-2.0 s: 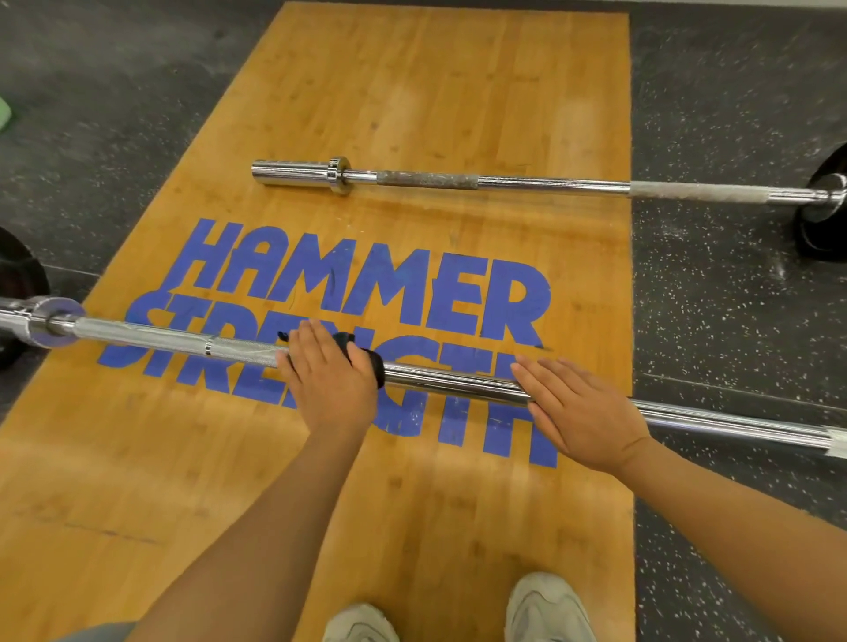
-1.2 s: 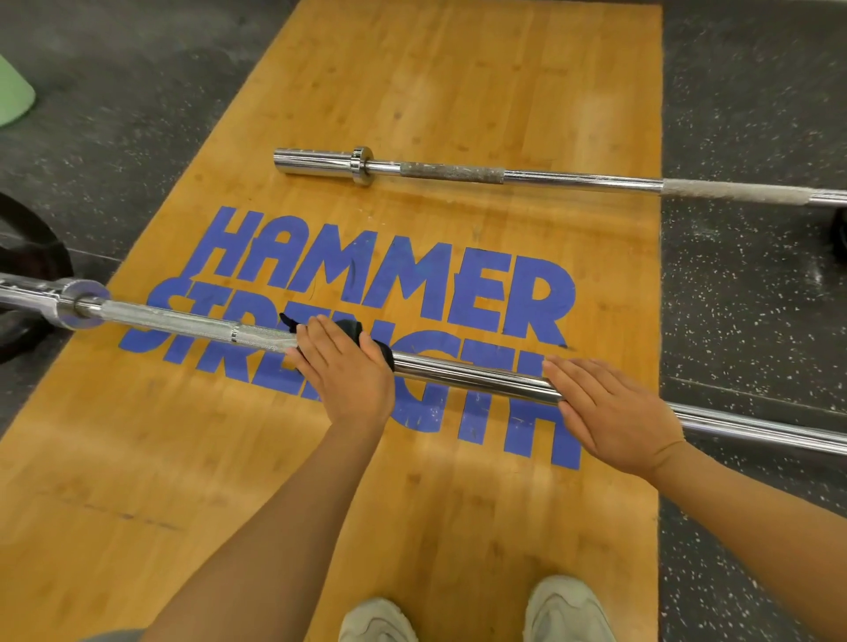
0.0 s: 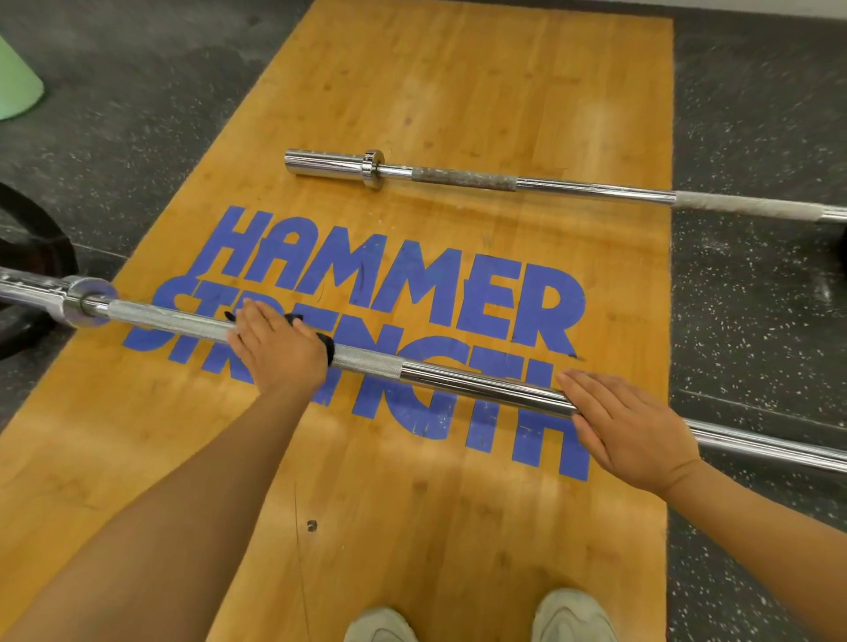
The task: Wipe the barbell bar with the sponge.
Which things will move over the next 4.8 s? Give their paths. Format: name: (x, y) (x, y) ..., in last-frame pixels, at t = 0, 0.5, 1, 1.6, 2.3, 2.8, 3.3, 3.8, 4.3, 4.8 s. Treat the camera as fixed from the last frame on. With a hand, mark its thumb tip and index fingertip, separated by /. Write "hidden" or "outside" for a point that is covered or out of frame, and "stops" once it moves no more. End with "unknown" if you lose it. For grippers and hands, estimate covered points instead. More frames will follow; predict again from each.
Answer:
dark cleaning sponge: (287, 340) (316, 343) (372, 364) (355, 364) (368, 362) (400, 366) (336, 352) (351, 353) (375, 363) (383, 365)
left hand: (291, 321)/(252, 306) (317, 321)/(273, 305) (395, 344)/(363, 336) (380, 345)/(364, 353) (392, 354)/(366, 341) (419, 352)/(376, 334) (353, 328)/(340, 345) (357, 331)/(355, 349) (389, 341)/(385, 351) (402, 337)/(394, 347)

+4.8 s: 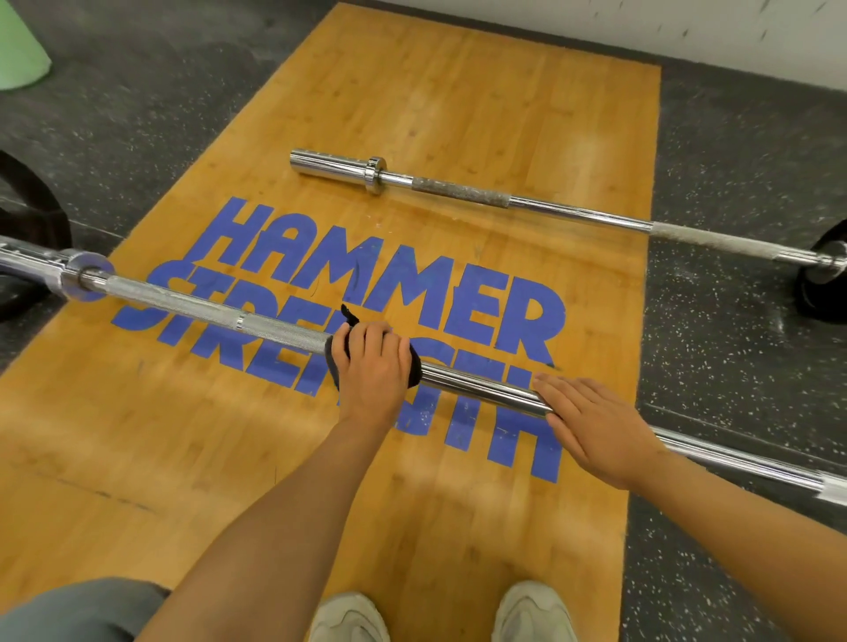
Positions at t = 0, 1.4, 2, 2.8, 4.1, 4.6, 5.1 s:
dark cleaning sponge: (373, 356) (194, 283) (229, 310) (194, 302) (149, 290) (129, 289) (148, 295)
left hand: (394, 331)/(385, 341) (212, 250)/(197, 268) (237, 295)/(238, 295) (204, 288)/(190, 277) (147, 265)/(145, 264) (126, 264)/(126, 271) (148, 266)/(146, 256)
right hand: (546, 409)/(537, 383) (281, 313)/(291, 292) (266, 323)/(293, 309) (260, 318)/(291, 307) (264, 326)/(284, 304) (258, 325)/(284, 308) (256, 324)/(284, 308)

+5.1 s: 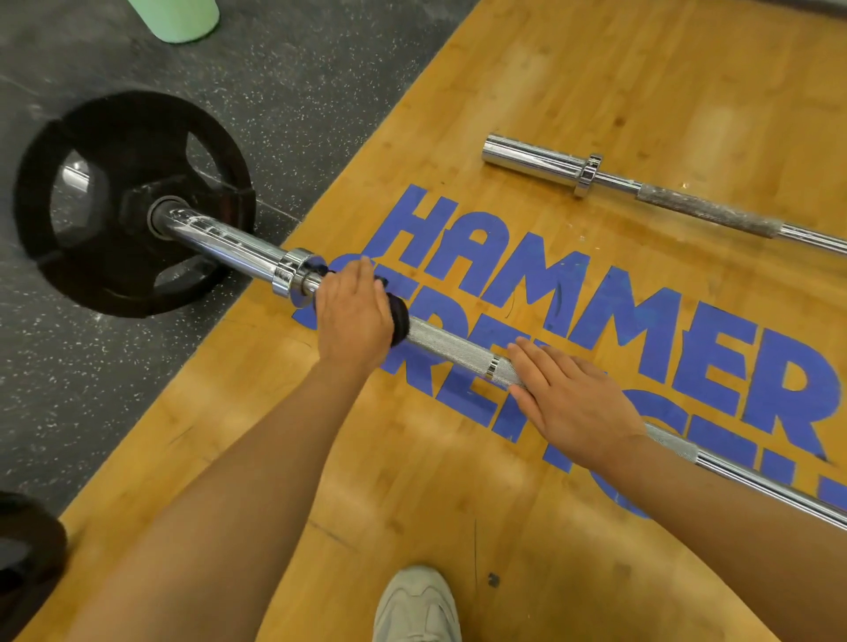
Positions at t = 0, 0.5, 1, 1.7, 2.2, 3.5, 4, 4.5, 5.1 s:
dark cleaning sponge: (364, 310) (421, 340) (414, 334) (411, 334) (418, 339) (396, 330) (426, 343) (395, 321) (441, 350)
left hand: (374, 279)/(361, 263) (436, 316)/(421, 299) (432, 317)/(409, 299) (425, 313)/(410, 294) (438, 316)/(420, 299) (414, 310)/(401, 299) (448, 326)/(430, 311) (407, 290)/(396, 303) (466, 330)/(447, 323)

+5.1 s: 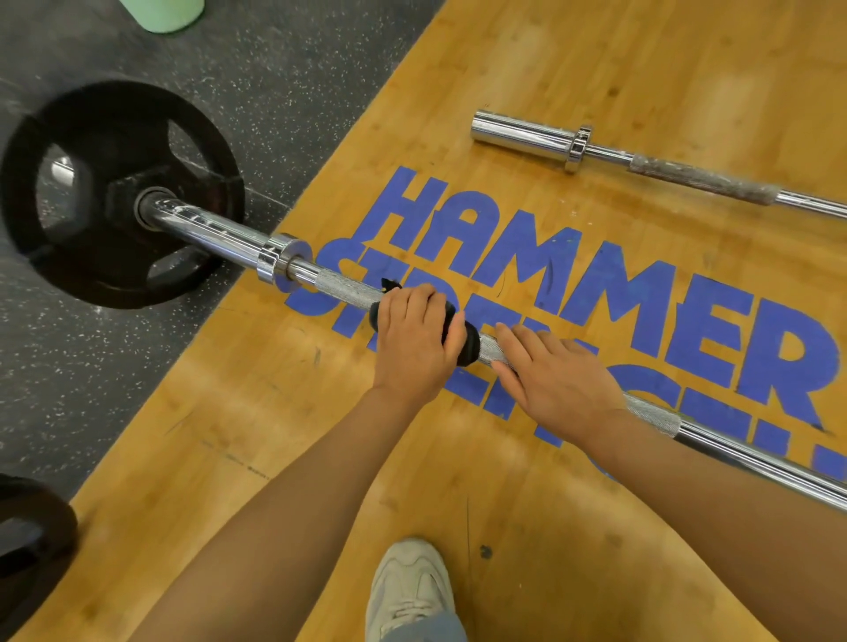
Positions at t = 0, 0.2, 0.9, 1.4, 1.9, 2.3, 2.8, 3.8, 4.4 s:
dark cleaning sponge: (426, 328) (421, 324) (358, 316) (252, 278) (279, 253) (284, 247) (282, 256) (235, 246) (207, 232)
left hand: (449, 307)/(432, 302) (434, 299)/(428, 299) (387, 293)/(375, 292) (267, 245)/(270, 253) (294, 227)/(290, 228) (284, 216)/(296, 224) (281, 215)/(298, 231) (238, 215)/(242, 207) (214, 203)/(212, 194)
right hand: (496, 358)/(509, 327) (496, 354)/(510, 326) (466, 353)/(482, 327) (370, 302)/(396, 285) (331, 299)/(351, 280) (331, 291)/(356, 278) (327, 291)/(337, 261) (322, 283)/(344, 271) (321, 280)/(336, 260)

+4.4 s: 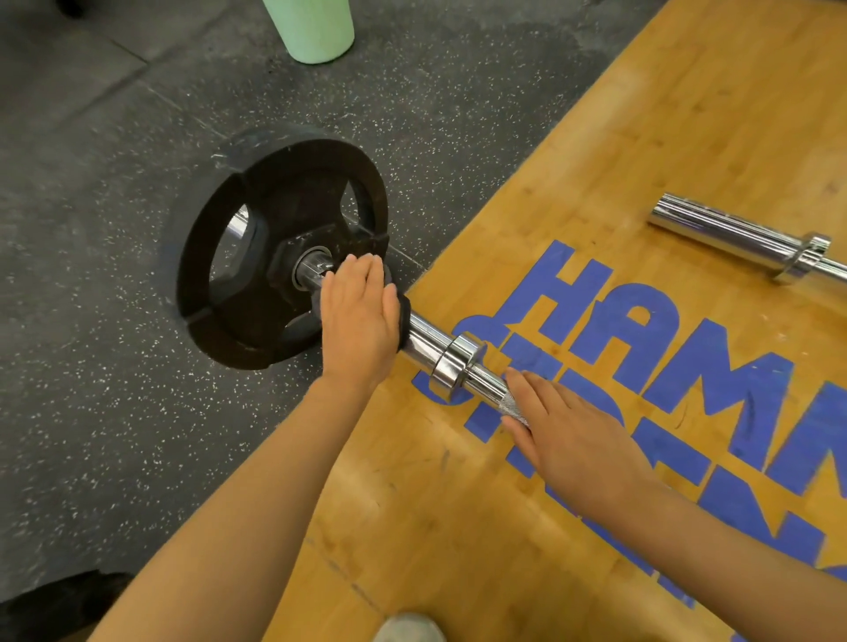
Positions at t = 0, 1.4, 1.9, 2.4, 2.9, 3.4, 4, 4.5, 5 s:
dark cleaning sponge: (365, 310) (380, 316) (379, 314) (366, 308) (367, 309) (349, 308) (381, 325) (365, 313) (362, 310)
left hand: (386, 284)/(374, 264) (402, 293)/(387, 274) (407, 298)/(391, 276) (394, 291)/(379, 271) (391, 288)/(377, 270) (369, 274)/(370, 263) (404, 294)/(410, 299) (388, 277)/(398, 279) (381, 276)/(387, 262)
right hand: (506, 404)/(512, 369) (509, 418)/(515, 367) (543, 437)/(507, 380) (521, 428)/(508, 379) stops

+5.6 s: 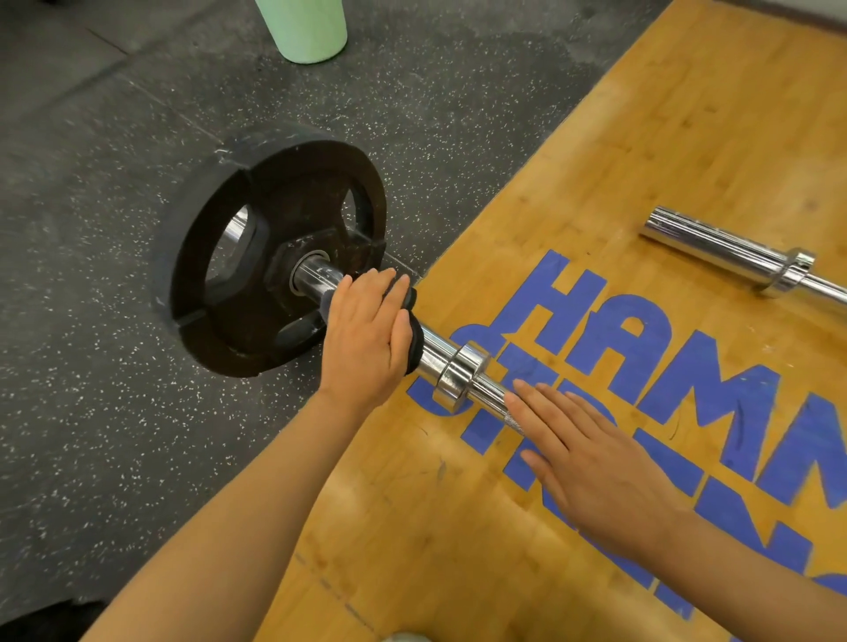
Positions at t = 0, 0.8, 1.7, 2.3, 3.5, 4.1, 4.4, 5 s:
dark cleaning sponge: (376, 327) (358, 309) (336, 303) (342, 300) (342, 295) (368, 316) (351, 300) (354, 307)
left hand: (399, 306)/(399, 279) (374, 277)/(337, 240) (354, 272)/(354, 253) (370, 277)/(370, 257) (367, 274)/(376, 260) (398, 298)/(407, 278) (369, 271)/(375, 254) (383, 271)/(394, 259)
right hand: (525, 446)/(513, 391) (439, 344)/(449, 328) (424, 353)/(430, 319) (429, 351)/(431, 319) (435, 352)/(434, 321) (437, 347)/(436, 318) (438, 349)/(436, 316) (423, 353)/(433, 315)

